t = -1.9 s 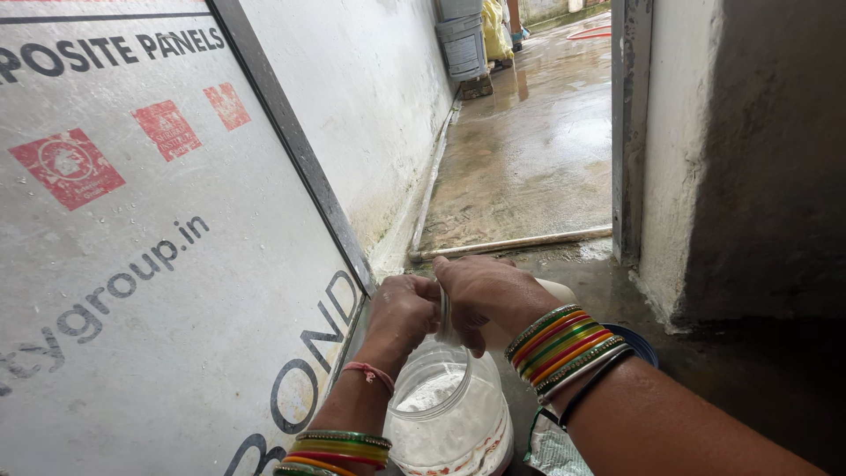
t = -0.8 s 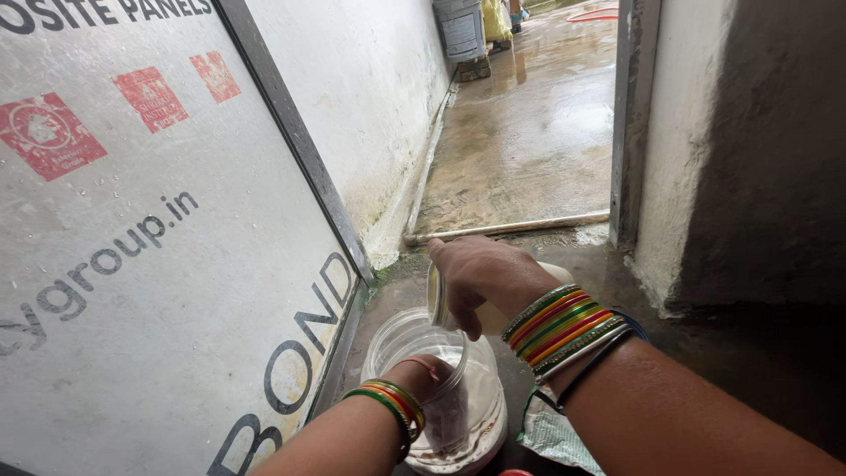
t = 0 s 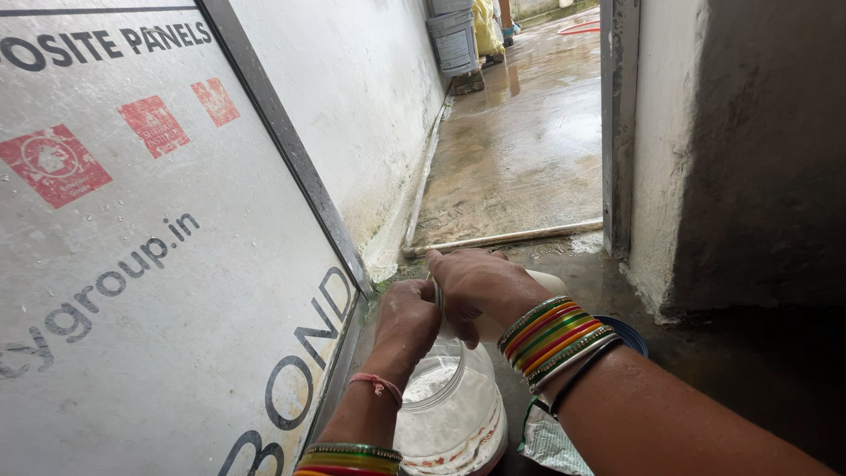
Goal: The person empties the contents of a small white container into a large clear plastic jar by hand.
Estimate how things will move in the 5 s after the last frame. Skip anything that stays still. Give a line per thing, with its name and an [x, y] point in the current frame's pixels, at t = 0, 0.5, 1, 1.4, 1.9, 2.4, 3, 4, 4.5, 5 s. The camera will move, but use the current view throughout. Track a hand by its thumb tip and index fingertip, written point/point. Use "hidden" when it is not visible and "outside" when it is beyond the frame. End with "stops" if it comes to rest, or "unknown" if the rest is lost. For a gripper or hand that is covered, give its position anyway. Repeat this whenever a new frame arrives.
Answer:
small white container: [497, 307] [496, 310] [499, 308] [485, 317] [487, 316] [475, 323] [468, 317] [492, 313] stops
left hand: [432, 306]/[442, 300] [464, 411]/[463, 421] [460, 432]/[456, 433] [438, 353]/[429, 355] [443, 314]/[437, 304] [467, 373]/[473, 384] [467, 427]/[463, 432] [454, 409]/[445, 400] [416, 319]/[417, 315] [414, 318]/[423, 307]
right hand: [474, 345]/[442, 254] [475, 345]/[445, 256] [475, 345]/[449, 259] [468, 347]/[441, 256] [466, 346]/[434, 269] [459, 354]/[432, 270] [459, 351]/[434, 281] [472, 353]/[439, 268] [473, 350]/[444, 258] [476, 350]/[446, 256]

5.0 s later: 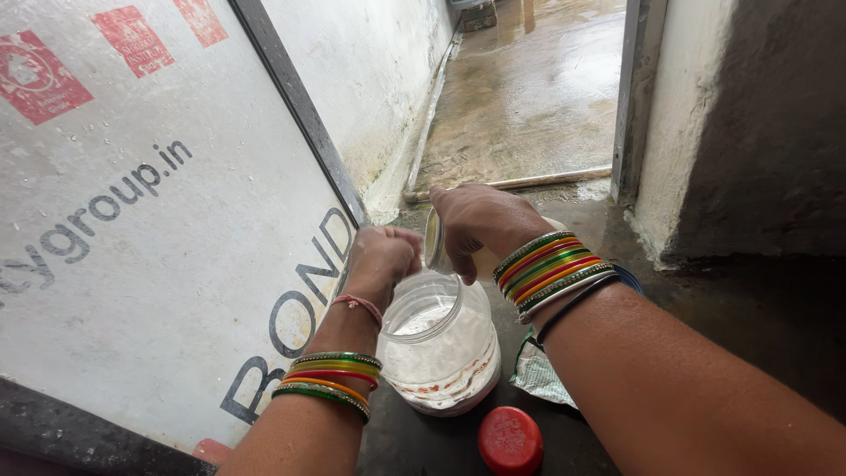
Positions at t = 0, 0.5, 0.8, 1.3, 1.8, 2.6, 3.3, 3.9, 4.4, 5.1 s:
left hand: [411, 252]/[420, 241] [441, 372]/[431, 377] [458, 334]/[460, 344] [415, 232]/[424, 227] [435, 294]/[439, 302] [449, 323]/[448, 321] [418, 252]/[426, 251] [462, 368]/[459, 372] [451, 307]/[448, 306] [431, 237]/[434, 227]
right hand: [471, 280]/[445, 187] [468, 279]/[441, 193] [470, 280]/[442, 189] [471, 280]/[444, 188] [467, 282]/[443, 200] [468, 282]/[442, 189] [472, 282]/[447, 206] [467, 280]/[441, 191] [468, 279]/[443, 191] [466, 288]/[444, 220]

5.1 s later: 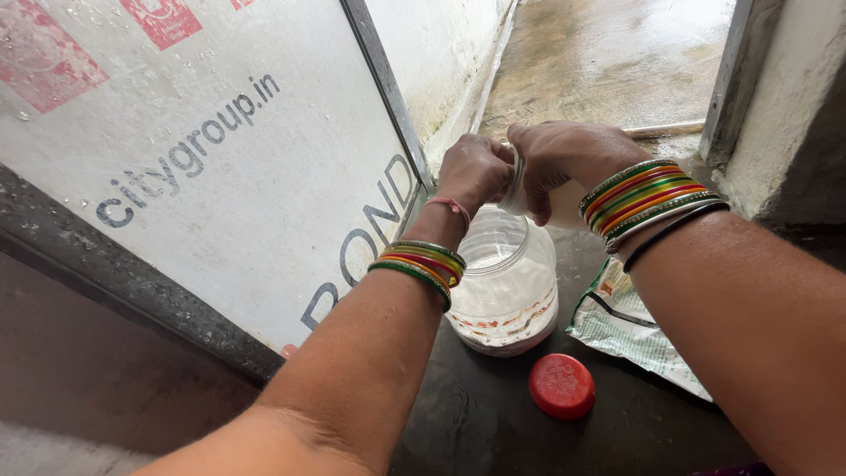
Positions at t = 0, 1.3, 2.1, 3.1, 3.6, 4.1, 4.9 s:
left hand: [508, 173]/[512, 165] [518, 315]/[512, 317] [497, 218]/[490, 219] [526, 295]/[523, 295] [514, 322]/[514, 323] [491, 209]/[492, 207] [503, 213]/[503, 214]
right hand: [545, 221]/[524, 156] [543, 219]/[525, 146] [552, 216]/[531, 137] [551, 214]/[532, 138] [552, 214]/[531, 133] [551, 218]/[531, 125] [552, 218]/[540, 122]

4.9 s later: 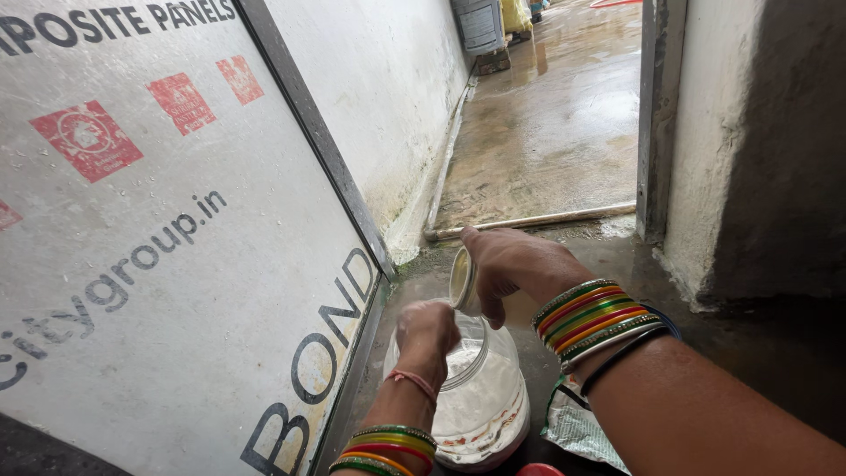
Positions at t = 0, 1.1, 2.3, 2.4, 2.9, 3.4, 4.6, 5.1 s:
left hand: [452, 313]/[453, 312] [473, 389]/[480, 394] [473, 361]/[462, 370] [486, 373]/[479, 375] [479, 418]/[475, 422] [427, 309]/[437, 304] [470, 420]/[469, 432] [471, 418]/[469, 428]

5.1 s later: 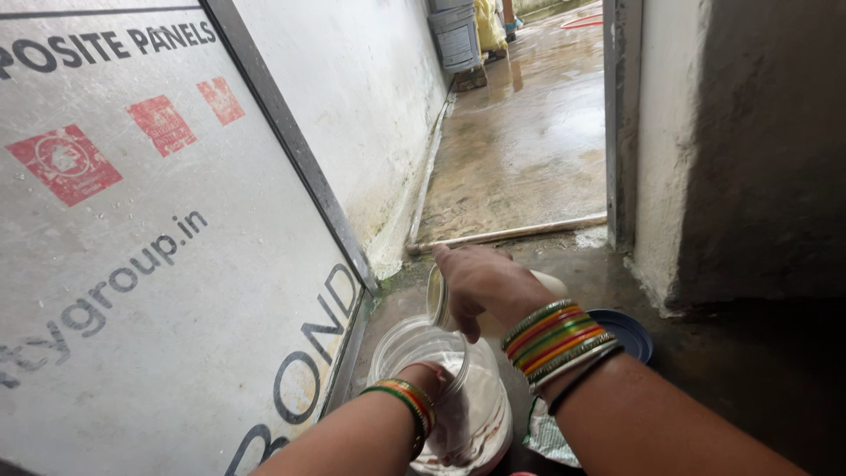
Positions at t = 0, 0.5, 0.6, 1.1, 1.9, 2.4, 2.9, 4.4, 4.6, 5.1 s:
left hand: [453, 437]/[451, 446] [445, 436]/[443, 444] [448, 437]/[445, 445] [454, 446]/[450, 452] [427, 304]/[439, 291] [453, 367]/[457, 369] [454, 439]/[451, 447] [422, 332]/[424, 326] [458, 390]/[461, 393] [451, 440]/[449, 448]
right hand: [469, 342]/[449, 252] [476, 340]/[445, 251] [477, 339]/[443, 256] [472, 341]/[433, 260] [475, 340]/[440, 246] [470, 337]/[439, 249] [469, 340]/[437, 248] [465, 340]/[444, 248] [469, 339]/[445, 251] [467, 341]/[443, 245]

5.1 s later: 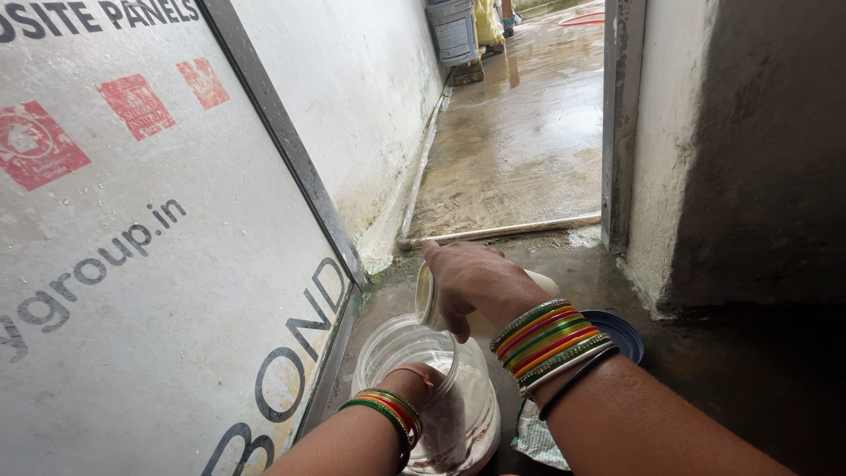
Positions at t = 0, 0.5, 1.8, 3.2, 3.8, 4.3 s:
left hand: [442, 437]/[439, 445] [434, 362]/[437, 361] [442, 438]/[437, 448] [448, 419]/[449, 428] [441, 410]/[434, 404] [431, 344]/[430, 342]

